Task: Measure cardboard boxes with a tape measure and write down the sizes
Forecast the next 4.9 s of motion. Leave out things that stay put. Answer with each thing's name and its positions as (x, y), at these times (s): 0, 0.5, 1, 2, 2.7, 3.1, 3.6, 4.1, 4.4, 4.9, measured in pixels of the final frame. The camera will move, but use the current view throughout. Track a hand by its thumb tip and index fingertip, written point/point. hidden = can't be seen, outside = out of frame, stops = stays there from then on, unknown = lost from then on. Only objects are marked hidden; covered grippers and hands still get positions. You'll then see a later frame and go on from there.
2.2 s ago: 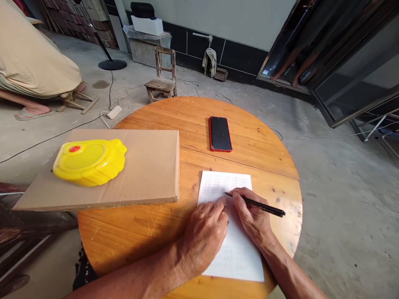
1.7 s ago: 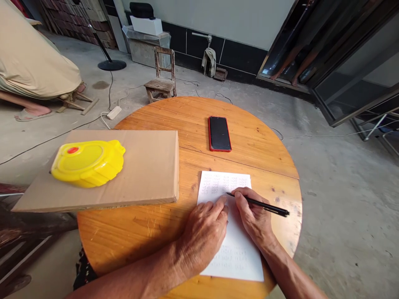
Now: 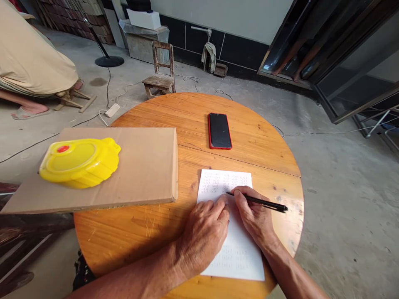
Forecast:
black pen: (257, 201) (261, 202) (259, 201) (260, 200) (266, 199) (268, 193) (279, 190) (246, 201) (231, 198) (231, 198)
left hand: (223, 218)/(228, 213) (223, 217)/(229, 213) (223, 217)/(230, 212) (224, 217)/(230, 211) (224, 217)/(230, 209) (223, 217)/(228, 212) (223, 277)/(231, 246) (209, 252)/(226, 239) (209, 255)/(224, 239) outside/(32, 282)
right hand: (237, 191)/(232, 195) (239, 191)/(234, 194) (238, 192)/(233, 195) (239, 190)/(234, 194) (243, 189)/(238, 194) (251, 180)/(245, 177) (266, 182)/(255, 176) (248, 201)/(236, 189) (247, 194)/(231, 181) (227, 179)/(220, 167)

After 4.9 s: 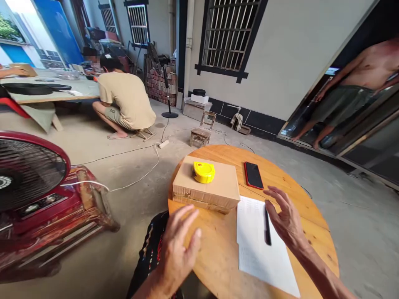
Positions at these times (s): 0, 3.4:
yellow tape measure: (204, 172) (280, 206)
brown cardboard box: (206, 185) (210, 201)
left hand: (193, 229)/(198, 212) (184, 192)/(181, 179)
right hand: (268, 202)/(263, 195) (276, 208)/(256, 206)

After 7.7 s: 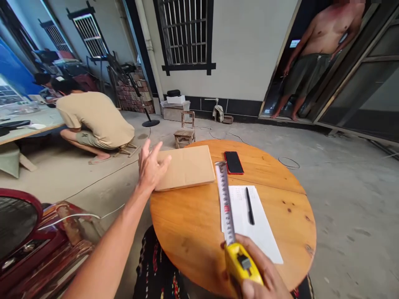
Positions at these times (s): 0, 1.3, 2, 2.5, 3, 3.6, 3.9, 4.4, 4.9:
black pen: (250, 206) (250, 206) (250, 206) (250, 206) (250, 206) (250, 206) (261, 208) (318, 225) (274, 195)
yellow tape measure: (243, 267) (198, 212) (222, 259) (221, 262) (178, 177) (172, 169) stops
brown cardboard box: (181, 168) (184, 182) (182, 179) stops
left hand: (168, 159)/(162, 145) (164, 199)/(161, 186) (145, 204)/(144, 188) (170, 218)/(173, 214) (160, 205)/(155, 190) (172, 200)/(167, 185) (238, 245)/(242, 224) (244, 262)/(250, 240) (249, 263)/(252, 240)
right hand: (243, 278)/(230, 237) (191, 189)/(185, 201) (210, 268)/(204, 249) (219, 287)/(206, 242) (174, 189)/(171, 172) (258, 206)/(248, 208) (264, 210)/(256, 211) (308, 221)/(310, 225) (268, 196)/(261, 191)

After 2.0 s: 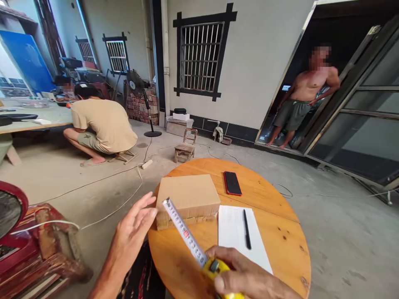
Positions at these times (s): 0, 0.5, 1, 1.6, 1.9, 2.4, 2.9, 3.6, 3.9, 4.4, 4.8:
black pen: (247, 229) (247, 229) (247, 229) (247, 229) (259, 231) (311, 252) (271, 218) (279, 222) (273, 227) (265, 226) (265, 226)
yellow tape measure: (223, 278) (221, 283) (182, 190) (178, 182) stops
left hand: (154, 212)/(152, 197) (176, 229)/(177, 226) (165, 216)/(163, 199) (176, 212)/(174, 196) (236, 269)/(240, 247) (240, 292)/(247, 267) (246, 292)/(249, 267) (239, 238)/(244, 241) (240, 237)/(242, 238) (239, 240)/(242, 237) (238, 241)/(242, 233)
right hand: (214, 283)/(205, 267) outside/(207, 260) (179, 201)/(177, 184) (255, 229)/(245, 231) (261, 234)/(254, 234) (303, 248)/(304, 252) (266, 219)/(259, 214) (268, 216)/(261, 217) (257, 221)/(254, 225) (250, 222)/(248, 226) (250, 222)/(249, 226)

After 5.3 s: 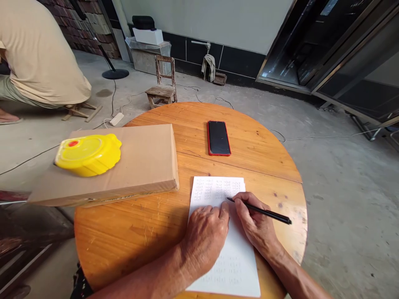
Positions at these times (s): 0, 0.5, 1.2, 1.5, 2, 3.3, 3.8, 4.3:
left hand: (218, 217)/(226, 207) (219, 218)/(226, 209) (219, 218)/(225, 217) (220, 218)/(226, 212) (219, 218)/(226, 212) (221, 218)/(226, 206) stops

